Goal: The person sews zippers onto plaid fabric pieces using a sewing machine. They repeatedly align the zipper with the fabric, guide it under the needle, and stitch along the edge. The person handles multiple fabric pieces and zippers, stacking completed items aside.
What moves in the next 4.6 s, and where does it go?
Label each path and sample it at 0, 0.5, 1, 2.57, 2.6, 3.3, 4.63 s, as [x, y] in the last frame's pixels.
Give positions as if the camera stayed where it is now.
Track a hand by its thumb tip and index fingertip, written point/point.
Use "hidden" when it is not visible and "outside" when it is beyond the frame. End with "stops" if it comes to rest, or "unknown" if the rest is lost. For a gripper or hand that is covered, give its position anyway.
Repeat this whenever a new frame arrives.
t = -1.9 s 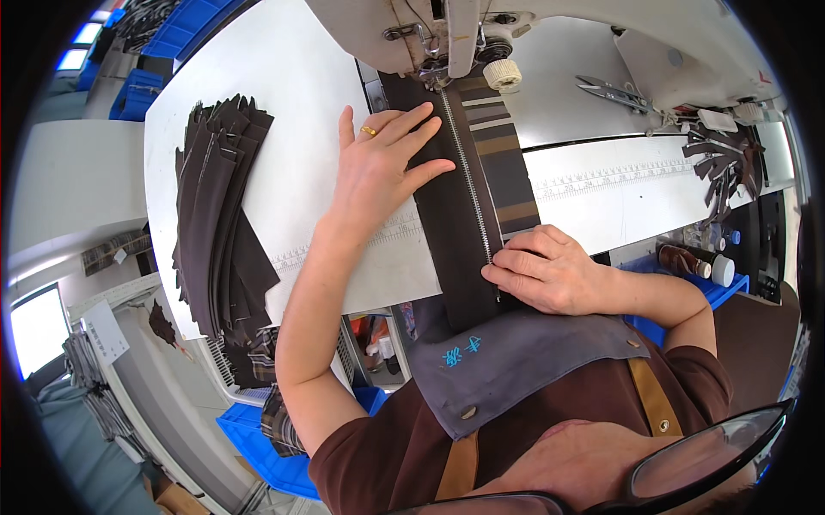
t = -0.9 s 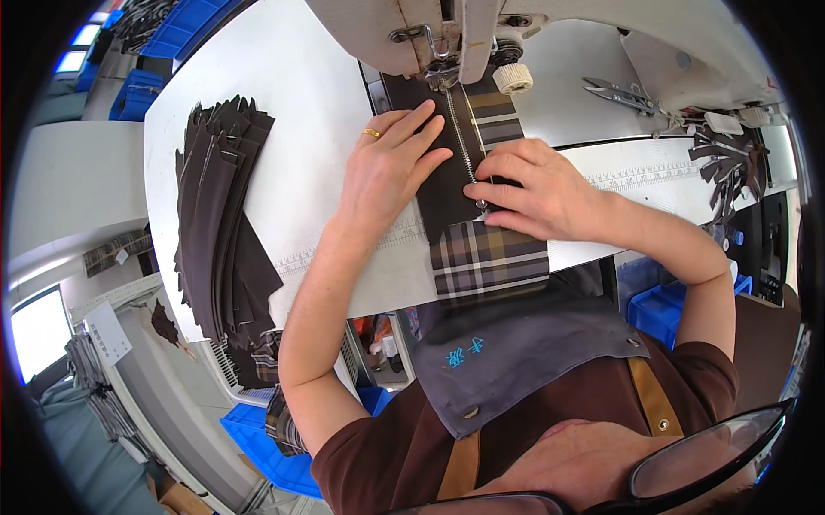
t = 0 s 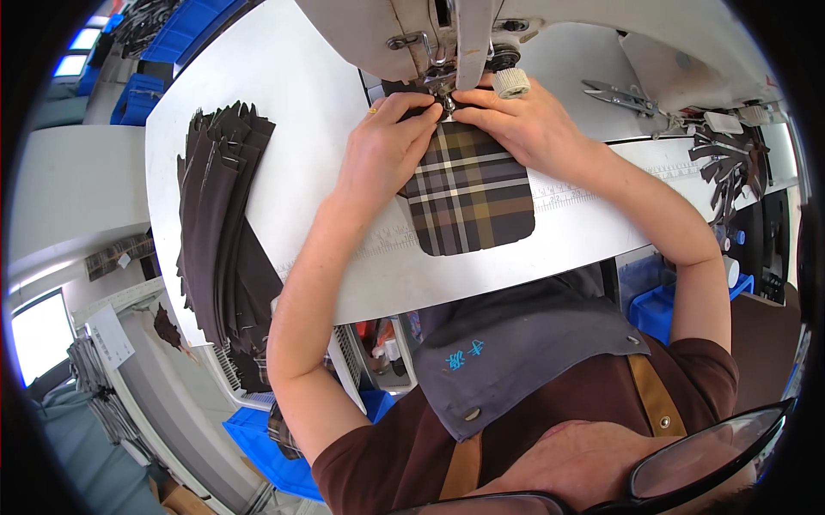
plaid fabric panel with zipper: [469, 180] [468, 175] [470, 175] [459, 147] [462, 148] [463, 169] [464, 173]
left hand: [426, 125]/[441, 103] [428, 124]/[438, 102] [437, 119]/[442, 106] [423, 103]/[424, 94] [427, 103]/[427, 95] [420, 104]/[422, 97] [419, 122]/[436, 107]
right hand: [490, 126]/[464, 112] [494, 111]/[477, 92] [465, 72]/[469, 97] [464, 184]/[465, 176] [481, 190]/[480, 181] [445, 223]/[411, 154] [484, 124]/[454, 110]

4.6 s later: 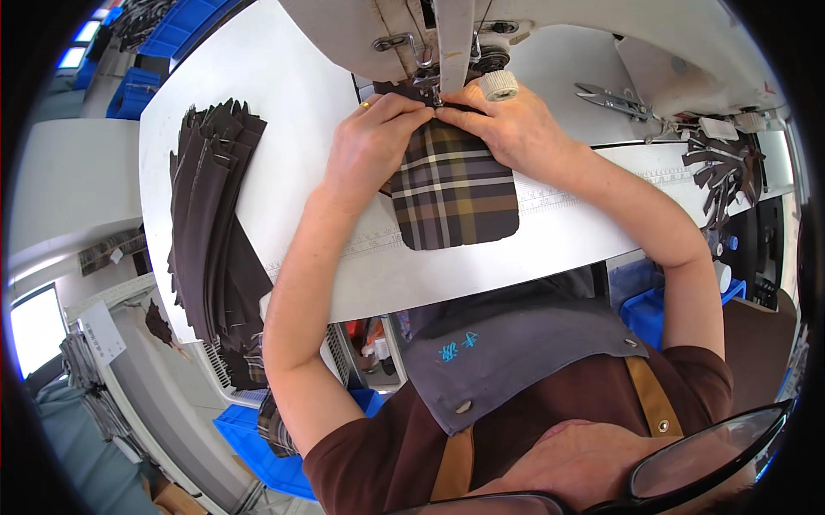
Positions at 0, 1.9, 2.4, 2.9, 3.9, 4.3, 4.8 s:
plaid fabric panel with zipper: [454, 174] [449, 156] [450, 157] [448, 154] [287, 133] [419, 205] [454, 198]
left hand: [410, 122]/[427, 108] [404, 110]/[423, 102] [404, 107]/[423, 98] [399, 110]/[416, 103] [201, 211]/[200, 188] [438, 352]/[448, 331] [483, 287]/[501, 233]

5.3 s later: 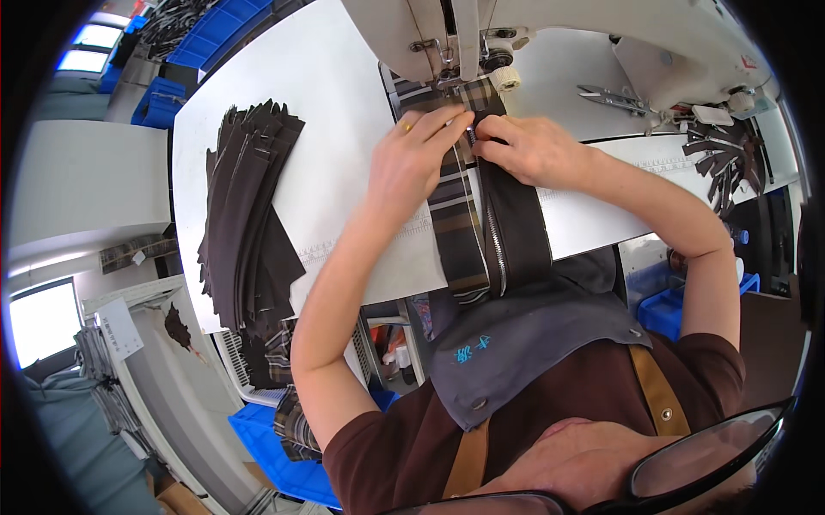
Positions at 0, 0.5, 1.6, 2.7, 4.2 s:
left hand: [449, 144]/[461, 120] [442, 116]/[433, 94] [457, 143]/[454, 119] [458, 155]/[459, 133] [356, 235]/[349, 219]
right hand: [494, 156]/[483, 147] [488, 139]/[477, 126] [490, 139]/[485, 128] [479, 148]/[469, 126] [484, 143]/[471, 123]

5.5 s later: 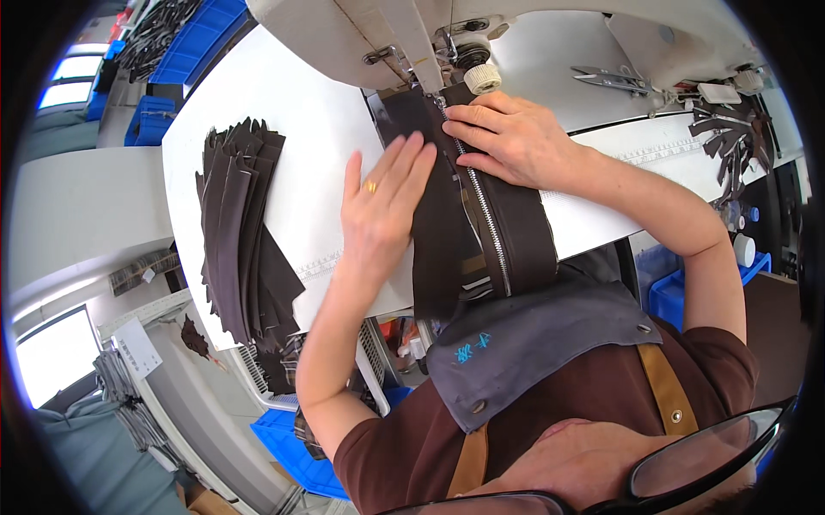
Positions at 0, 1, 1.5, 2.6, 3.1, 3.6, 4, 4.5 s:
plaid fabric panel with zipper: [490, 206] [491, 200] [492, 193] [490, 192] [485, 189] [486, 192] [487, 199] [491, 199]
left hand: [408, 192]/[429, 152] [425, 147]/[435, 112] [435, 165]/[450, 120] [426, 157]/[445, 115] [417, 159]/[443, 116] [419, 158]/[440, 117] [441, 156]/[443, 116] [435, 155]/[446, 113]
right hand: [466, 159]/[455, 126] [466, 162]/[457, 129] [464, 151]/[451, 83] [685, 43]/[695, 17] unknown

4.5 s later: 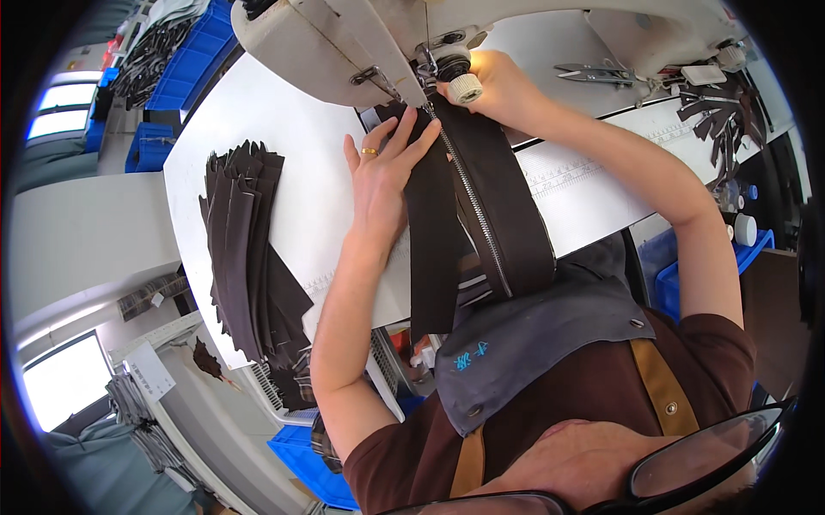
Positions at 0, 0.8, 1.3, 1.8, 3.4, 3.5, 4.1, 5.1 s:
dark brown fabric strip: [432, 225] [424, 220] [440, 218] [442, 219] [451, 221] [452, 221] [454, 222] [447, 210]
left hand: [429, 165]/[436, 123] [410, 172]/[422, 141] [423, 174]/[433, 147] [423, 170]/[438, 144] [473, 291]/[481, 262] [473, 290]/[481, 261] [482, 294]/[481, 270] [461, 269]/[472, 250]
right hand: [445, 87]/[449, 89] [434, 109]/[444, 100] [438, 108]/[448, 99] [436, 106]/[454, 92] [550, 251]/[510, 242] [542, 252]/[504, 239] [516, 265]/[498, 239] [523, 268]/[496, 254]

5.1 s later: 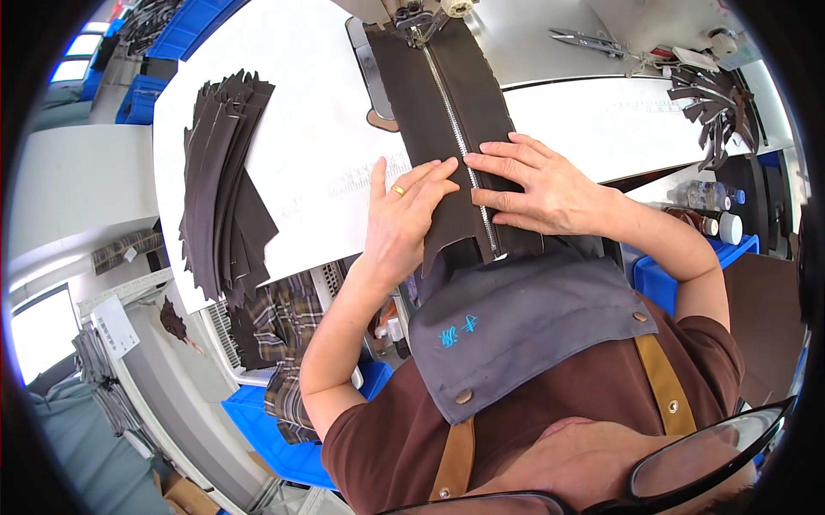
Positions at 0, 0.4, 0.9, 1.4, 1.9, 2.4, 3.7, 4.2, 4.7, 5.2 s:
plaid fabric panel with zipper: [467, 144] [465, 133] [469, 135] [470, 136] [466, 129] [465, 129] [460, 143] [454, 126] [448, 114] [444, 122]
dark brown fabric strip: [428, 144] [427, 140] [436, 156] [438, 157] [435, 152] [432, 148] [414, 96] [392, 56] [391, 52] [398, 68]
left hand: [436, 207]/[449, 186] [431, 210]/[449, 196] [410, 65]/[439, 52] [432, 114]/[427, 83] [430, 109]/[425, 75] [443, 116]/[426, 68] [424, 99]/[427, 76] [413, 86]/[421, 67] [407, 73]/[410, 57] [400, 53]/[400, 49]
right hand: [501, 216]/[474, 193] [500, 218]/[473, 188] [501, 224]/[474, 195] [504, 228]/[477, 202] [498, 208]/[472, 181] [504, 189]/[471, 168] [476, 114]/[450, 103] [464, 75]/[435, 67] [442, 48]/[444, 50] [433, 63]/[440, 57]

